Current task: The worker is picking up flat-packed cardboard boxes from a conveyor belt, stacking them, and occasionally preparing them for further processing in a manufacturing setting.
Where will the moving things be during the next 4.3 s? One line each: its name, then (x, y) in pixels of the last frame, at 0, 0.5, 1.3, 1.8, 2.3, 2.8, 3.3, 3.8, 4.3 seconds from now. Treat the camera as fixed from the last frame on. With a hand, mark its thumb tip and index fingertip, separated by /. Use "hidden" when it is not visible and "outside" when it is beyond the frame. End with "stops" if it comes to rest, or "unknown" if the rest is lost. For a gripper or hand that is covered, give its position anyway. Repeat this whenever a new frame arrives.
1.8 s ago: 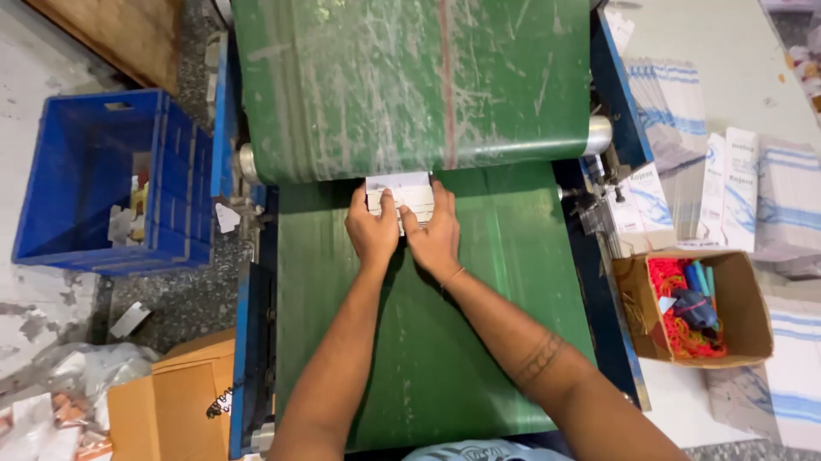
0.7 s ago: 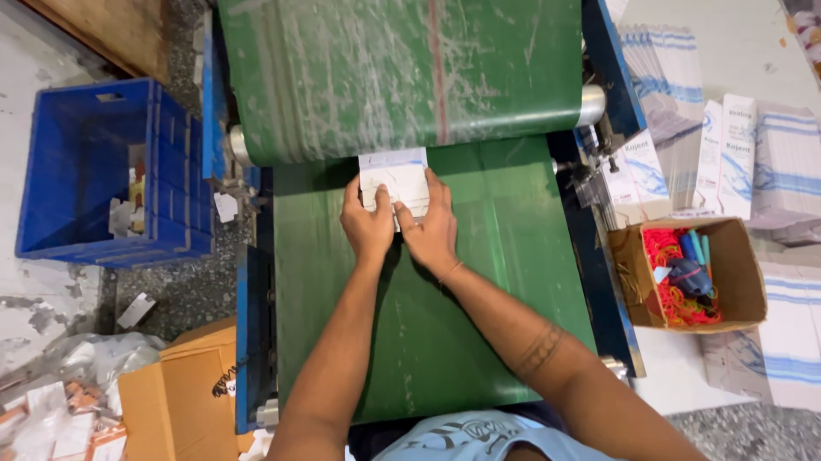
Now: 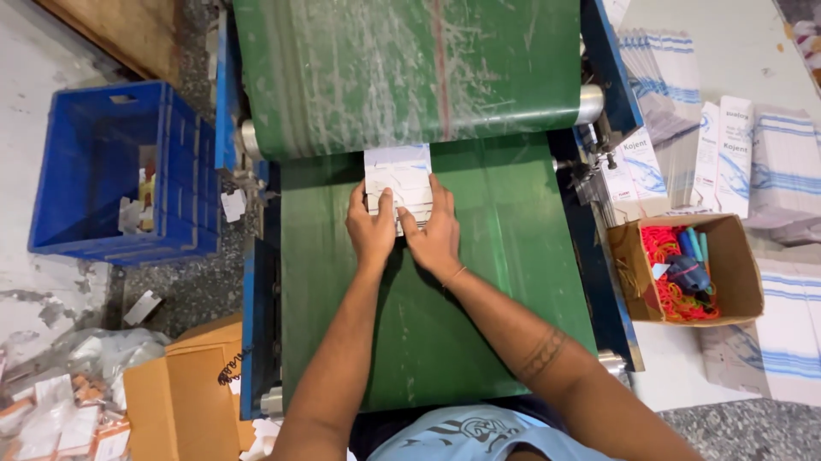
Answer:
left hand: (386, 190)/(370, 179) (388, 194)/(373, 183) (392, 175)/(363, 164) (393, 182)/(363, 164) (392, 184)/(361, 163) stops
right hand: (402, 211)/(433, 176) (403, 215)/(434, 177) (411, 194)/(434, 161) (408, 198)/(431, 162) (409, 202)/(429, 166) (406, 206)/(429, 171) (407, 209)/(431, 172) (407, 210)/(432, 173) (409, 202)/(435, 165)

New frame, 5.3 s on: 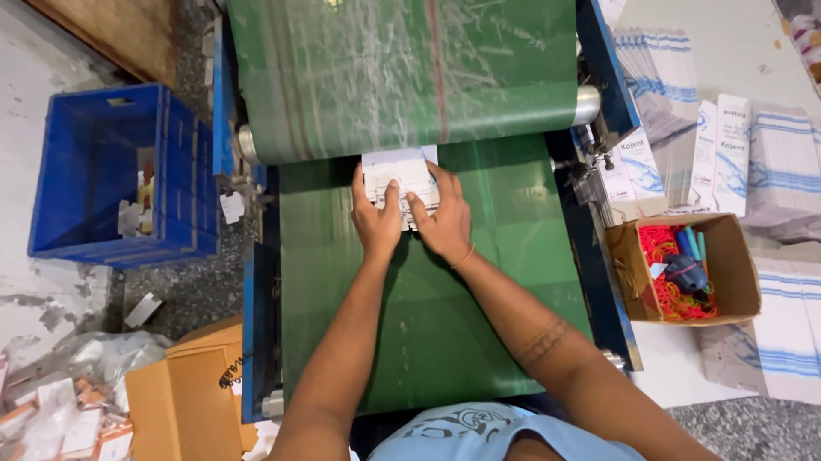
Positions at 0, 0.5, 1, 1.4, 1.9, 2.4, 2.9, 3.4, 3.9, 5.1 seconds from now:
stack of flat white-and-blue cartons: (400, 183) (401, 183) (398, 176) (396, 175) (442, 260) (478, 201) (482, 214) (483, 207) (478, 211) (467, 204)
left hand: (393, 184)/(362, 164) (390, 184)/(364, 164) (382, 160)/(367, 150) (387, 171)/(363, 149) (412, 311)/(396, 259) (490, 277)/(470, 197) (491, 282)/(462, 195) (484, 231)/(473, 187) (471, 224)/(465, 192) (421, 233)/(414, 213)
right hand: (411, 196)/(428, 162) (411, 201)/(431, 167) (407, 178)/(419, 149) (402, 189)/(417, 149) (433, 333)/(456, 264) (467, 290)/(482, 195) (475, 278)/(485, 191) (470, 238)/(492, 179) (475, 233)/(490, 174) (472, 230)/(481, 165)

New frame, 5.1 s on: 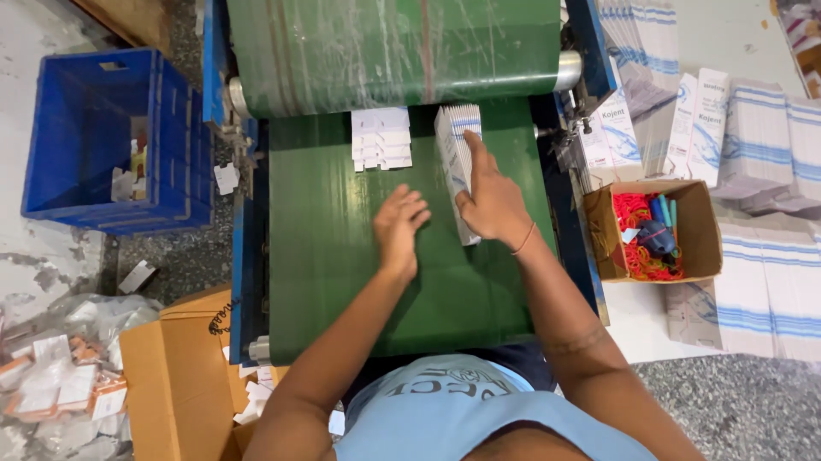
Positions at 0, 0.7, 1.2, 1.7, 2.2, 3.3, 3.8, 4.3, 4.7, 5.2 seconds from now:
stack of flat white-and-blue cartons: (459, 169) (466, 169) (475, 183) (458, 183) (462, 178) (461, 177) (458, 182) (452, 174) stops
small bunch of flat white cartons: (381, 138) (393, 111) (361, 214) hidden hidden hidden hidden hidden hidden hidden
small bunch of flat white cartons: hidden hidden (376, 132) (376, 132) (376, 132) (376, 132) (376, 132) (376, 132) (380, 115) (393, 121)
left hand: (415, 203)/(409, 185) (373, 101)/(374, 109) (334, 250)/(318, 231) (466, 261)/(442, 174) (462, 253)/(452, 163) (480, 259)/(447, 169) (475, 263)/(445, 174) (352, 162)/(353, 158) (357, 113)/(348, 108) (375, 117)/(358, 111)
right hand: (464, 195)/(473, 130) (471, 198)/(479, 131) (491, 207)/(499, 139) (455, 251)/(457, 166) (455, 262)/(462, 175) (465, 211)/(489, 138) (462, 215)/(487, 143) (456, 205)/(482, 132) (455, 197)/(482, 122) (460, 198)/(484, 126)

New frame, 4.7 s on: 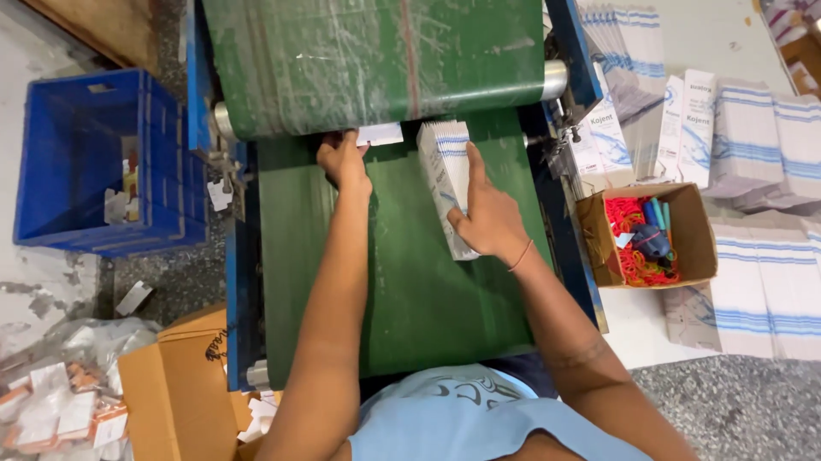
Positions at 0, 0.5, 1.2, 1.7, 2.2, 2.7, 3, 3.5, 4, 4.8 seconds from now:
stack of flat white-and-blue cartons: (450, 184) (453, 188) (443, 208) (466, 191) (456, 193) (443, 208) (462, 190) (463, 183) (460, 192) (461, 204)
left hand: (354, 130)/(344, 125) (372, 133)/(354, 128) (457, 302)/(437, 217) (462, 282)/(453, 185) (373, 137)/(369, 109) (440, 252)/(426, 194) (465, 271)/(447, 182) (478, 267)/(449, 176) (477, 278)/(448, 185) (477, 290)/(449, 196)
right hand: (455, 215)/(480, 141) (459, 215)/(481, 145) (446, 278)/(452, 200) (451, 232)/(479, 157) (456, 224)/(475, 153) (448, 287)/(454, 195) (459, 261)/(471, 178) (460, 227)/(470, 155) (463, 235)/(468, 167) (465, 247)/(470, 179)

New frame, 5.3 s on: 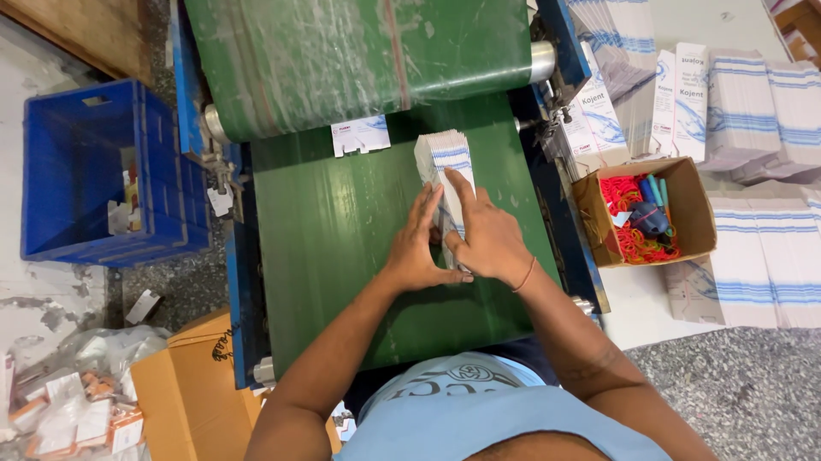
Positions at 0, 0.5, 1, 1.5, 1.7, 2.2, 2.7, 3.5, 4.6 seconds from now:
stack of flat white-and-blue cartons: (448, 192) (438, 164) (438, 166) (439, 167) (440, 168) (442, 174) (426, 194) (438, 166) (438, 180)
small bunch of flat white cartons: (361, 134) (361, 134) (361, 134) (370, 116) (379, 113) (322, 173) hidden hidden hidden
left hand: (469, 280)/(435, 185) (463, 261)/(428, 186) (344, 166)/(350, 163) (346, 125)/(340, 128) (349, 112)/(331, 110) (295, 208)/(288, 190) (446, 305)/(431, 205) (470, 246)/(426, 158) (465, 263)/(426, 172)
right hand: (453, 237)/(452, 167) (433, 190)/(440, 124) (436, 196)/(437, 129) (440, 200)/(440, 133) (442, 202)/(440, 136) (445, 210)/(442, 143) (446, 300)/(437, 200) (445, 202)/(471, 125) (445, 214)/(469, 141)

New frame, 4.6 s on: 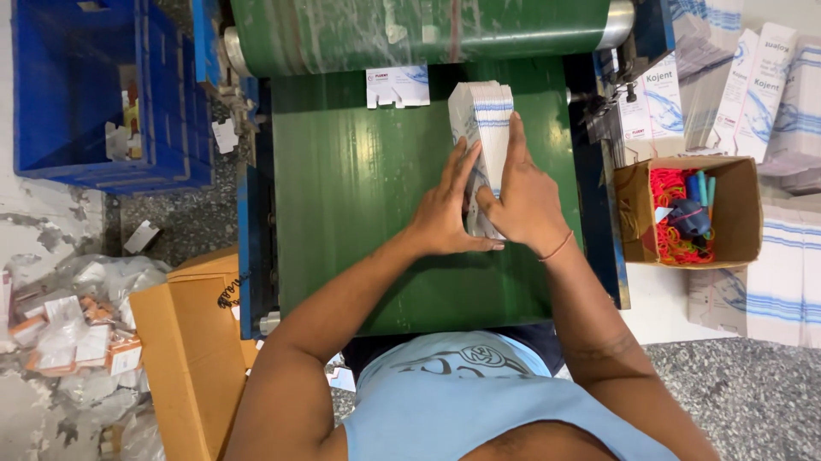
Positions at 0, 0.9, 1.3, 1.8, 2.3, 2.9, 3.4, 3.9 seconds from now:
stack of flat white-and-blue cartons: (484, 154) (480, 163) (475, 161) (449, 169) (447, 180) (474, 173) (476, 183) (476, 188)
single white Kojent carton: (398, 86) (398, 86) (417, 83) (407, 160) (426, 163) (389, 212) (402, 214) (403, 210)
left hand: (498, 247)/(471, 144) (463, 225)/(463, 148) (438, 77)/(394, 53) (418, 209)/(428, 190) (440, 195)/(429, 156) (373, 250)/(413, 225) (368, 245)/(427, 232) (370, 239)/(426, 228)
right hand: (485, 192)/(526, 114) (480, 202)/(521, 126) (469, 204)/(511, 127) (449, 218)/(477, 135) (449, 230)/(473, 148) (465, 213)/(503, 139) (469, 225)/(506, 152) (469, 231)/(506, 156)

